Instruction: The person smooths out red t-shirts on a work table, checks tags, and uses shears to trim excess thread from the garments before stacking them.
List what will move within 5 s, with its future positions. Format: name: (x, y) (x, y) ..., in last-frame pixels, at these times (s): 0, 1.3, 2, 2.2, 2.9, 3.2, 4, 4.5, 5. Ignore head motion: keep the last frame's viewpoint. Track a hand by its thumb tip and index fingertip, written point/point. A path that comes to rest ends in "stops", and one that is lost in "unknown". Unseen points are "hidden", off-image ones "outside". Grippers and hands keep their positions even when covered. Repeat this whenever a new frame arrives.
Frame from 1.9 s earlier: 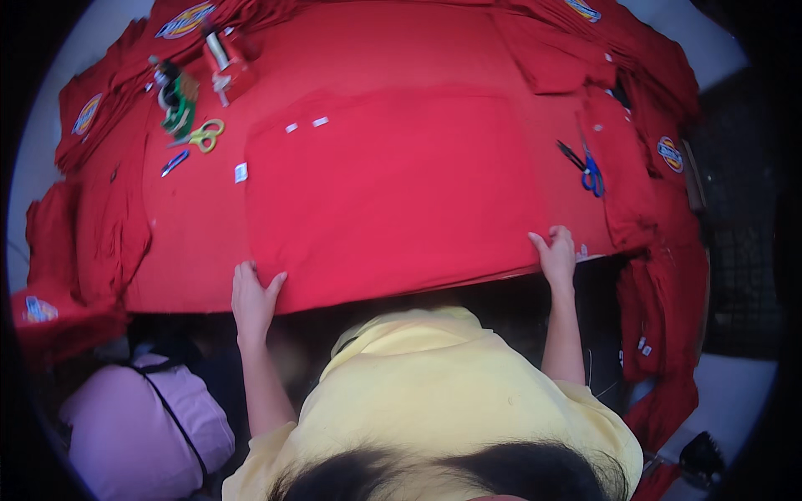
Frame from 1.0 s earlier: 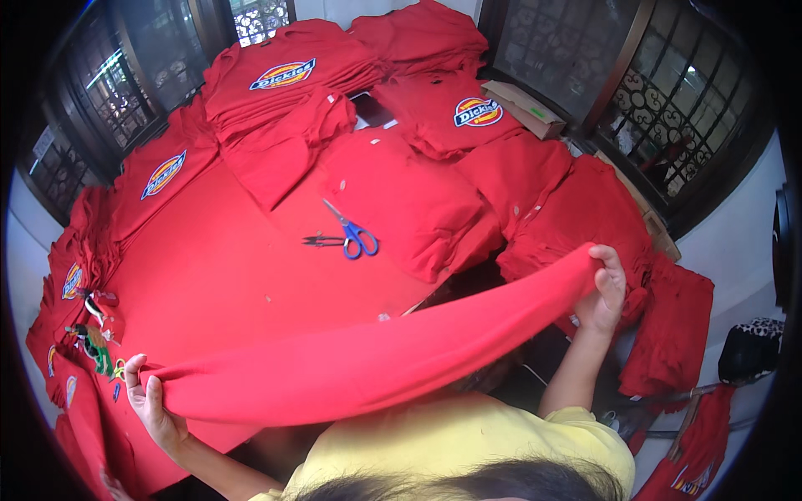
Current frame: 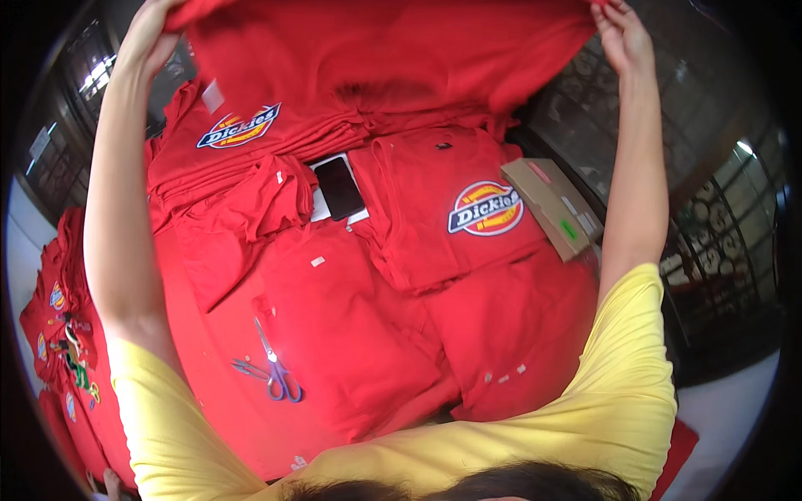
folded red t-shirt: (395, 50) (427, 67) stops
left hand: outside (199, 377)/(184, 371) (223, 375)/(208, 361) (225, 378)/(211, 361) (143, 422)/(135, 424) stops
right hand: (615, 13)/(606, 1) (386, 241)/(382, 238) (348, 188)/(374, 169) (360, 192)/(382, 169) (353, 199)/(378, 169) (350, 198)/(376, 165) (314, 170)/(336, 149) (350, 198)/(375, 167) (357, 191)/(381, 162)

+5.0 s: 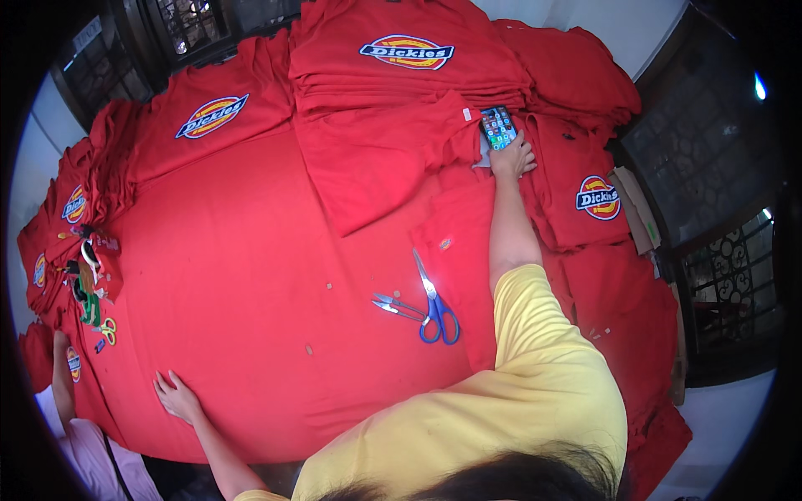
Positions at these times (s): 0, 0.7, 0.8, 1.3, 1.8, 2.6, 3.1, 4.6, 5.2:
stack of red t-shirts: (633, 319) (633, 319) (633, 319) (633, 319) (633, 319) (633, 319) (633, 319) (625, 380) (626, 414)
left hand: (169, 371)/(155, 373) (172, 373)/(158, 376) (174, 370)/(159, 374) (175, 369)/(161, 373) (176, 363)/(161, 365) (276, 358)/(261, 334) (277, 364)/(260, 339) (298, 359)/(292, 337) (630, 360)/(608, 365)
right hand: (495, 150)/(524, 132) (498, 144)/(525, 133) (500, 139)/(527, 131) (495, 143)/(523, 127) (472, 114)/(485, 101) (278, 347)/(270, 326) (279, 346)/(278, 333) (576, 370)/(603, 351) (622, 477)/(629, 464)

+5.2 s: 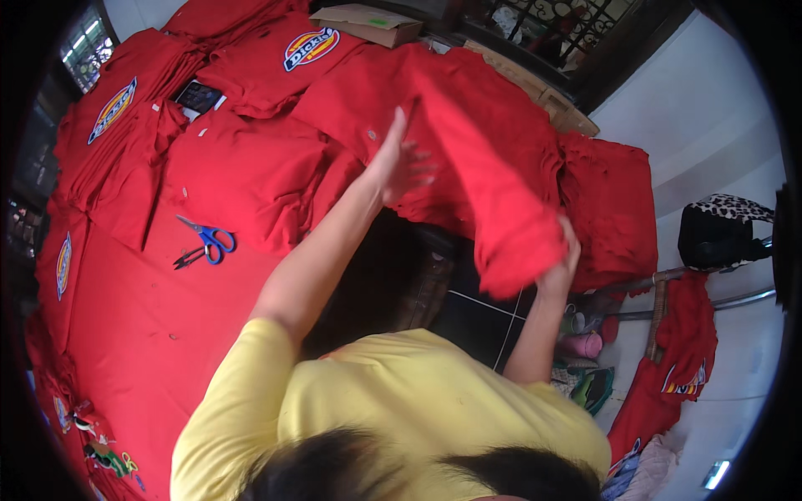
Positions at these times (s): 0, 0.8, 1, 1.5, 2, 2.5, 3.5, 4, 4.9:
stack of red t-shirts: (476, 169) hidden (102, 460) (134, 376) (126, 394) (124, 380) (128, 480) hidden (156, 391)
right hand: (547, 232)/(543, 213) (307, 466)/(263, 481) (93, 307)/(79, 302) (156, 255)/(161, 243) (160, 336)/(164, 333) (143, 352)/(139, 355) (130, 389)/(133, 387) unknown

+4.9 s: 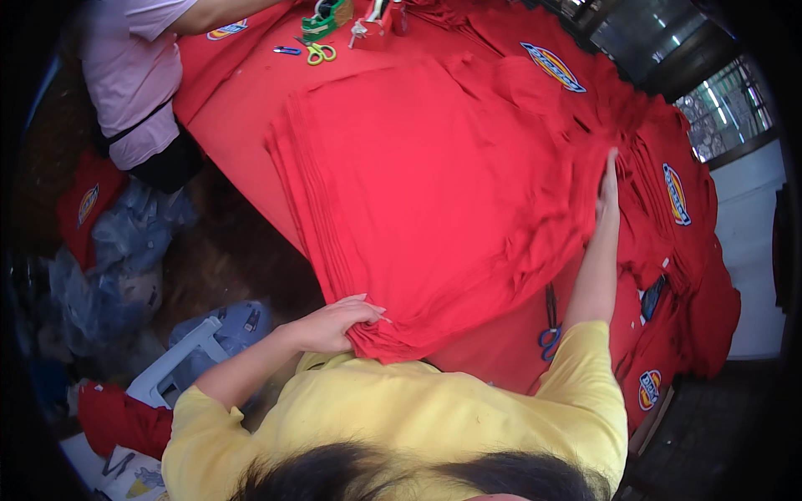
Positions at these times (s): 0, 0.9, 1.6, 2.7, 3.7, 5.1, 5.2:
stack of red t-shirts: (432, 200) (455, 225) (387, 153) (333, 71) (335, 104) stops
pink marker pen: hidden hidden hidden outside (391, 120) (365, 149) (366, 150)
pink marker cap: hidden hidden hidden hidden (373, 113) (316, 136) (316, 136)
left hand: (367, 345)/(376, 326) (333, 346)/(346, 329) (286, 162)/(296, 159) (334, 158)/(330, 156) (326, 137)/(336, 129) (327, 136)/(331, 145) (327, 135)/(330, 144)
right hand: (613, 146)/(588, 141) (577, 190)/(599, 182) (548, 128)/(563, 129) outside (395, 126)/(403, 116) (346, 134)/(345, 134) (347, 133)/(348, 131)

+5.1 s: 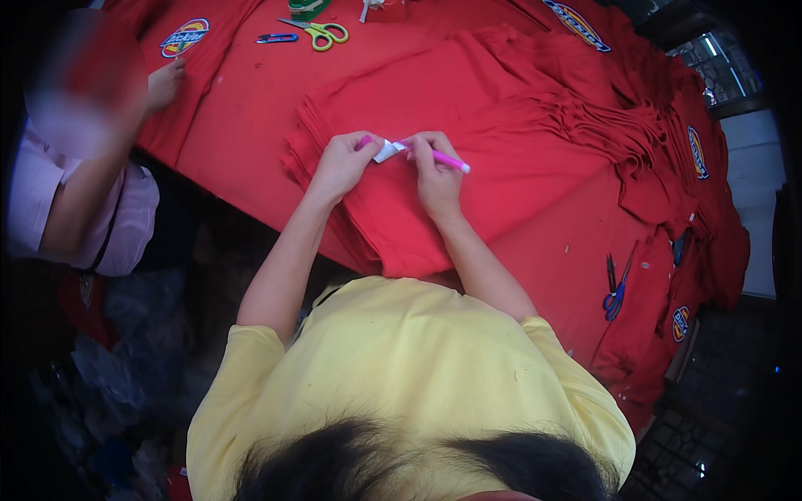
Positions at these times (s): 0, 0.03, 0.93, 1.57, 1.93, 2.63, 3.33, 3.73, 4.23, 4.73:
pink marker pen: (441, 157) (445, 159) (436, 166) (450, 178) (469, 184) (457, 169) (454, 179) (438, 174) (503, 208) (444, 169)
pink marker cap: (363, 143) (363, 143) (378, 141) (384, 141) (389, 148) (384, 151) (367, 150) (365, 149) (374, 146) (382, 143)
left hand: (379, 141)/(383, 149) (379, 141)/(383, 149) (391, 142)/(386, 139) (408, 142)/(405, 142) (406, 152)/(402, 147) (407, 154)/(408, 156) (380, 153)/(380, 153) (383, 154)/(388, 156) (412, 163)/(404, 147) (399, 143)/(403, 148)
right hand: (414, 141)/(410, 139) (417, 140)/(414, 136) (417, 148)/(413, 143) (436, 164)/(438, 145) (453, 166)/(444, 159) (437, 152)/(441, 135) (433, 161)/(426, 156) (413, 157)/(413, 146) (500, 202)/(483, 169) (424, 152)/(420, 150)

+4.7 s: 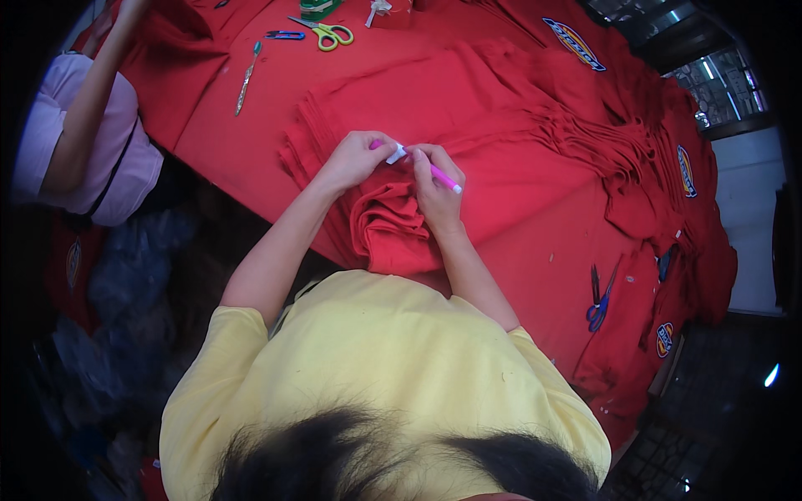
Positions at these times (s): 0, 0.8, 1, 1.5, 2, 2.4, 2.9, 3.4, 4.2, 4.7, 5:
pink marker pen: (435, 172) (463, 188) (439, 178) (447, 189) (439, 184) (435, 177) (447, 188) (442, 186) (449, 185) (445, 179) (439, 173)
pink marker cap: (377, 144) (381, 156) (370, 150) (411, 204) (366, 152) (371, 159) (384, 160) (380, 147) (393, 163) (380, 152) (379, 153)
left hand: (394, 145)/(396, 150) (395, 163)/(386, 154) (386, 151)/(389, 153) (414, 196)/(415, 193) (385, 153)/(385, 156) (391, 163)/(393, 165) (396, 170)/(389, 155) (400, 147)/(400, 149) (412, 173)/(409, 162) (396, 151)/(396, 150) (400, 153)/(404, 152)
right hand: (417, 154)/(413, 152) (450, 169)/(440, 160) (420, 160)/(412, 159) (432, 179)/(436, 154) (423, 162)/(413, 158) (417, 161)/(418, 148) (431, 172)/(428, 164) (426, 170)/(423, 164) (436, 170)/(436, 157) (431, 160)/(422, 160) (422, 157)/(415, 156)

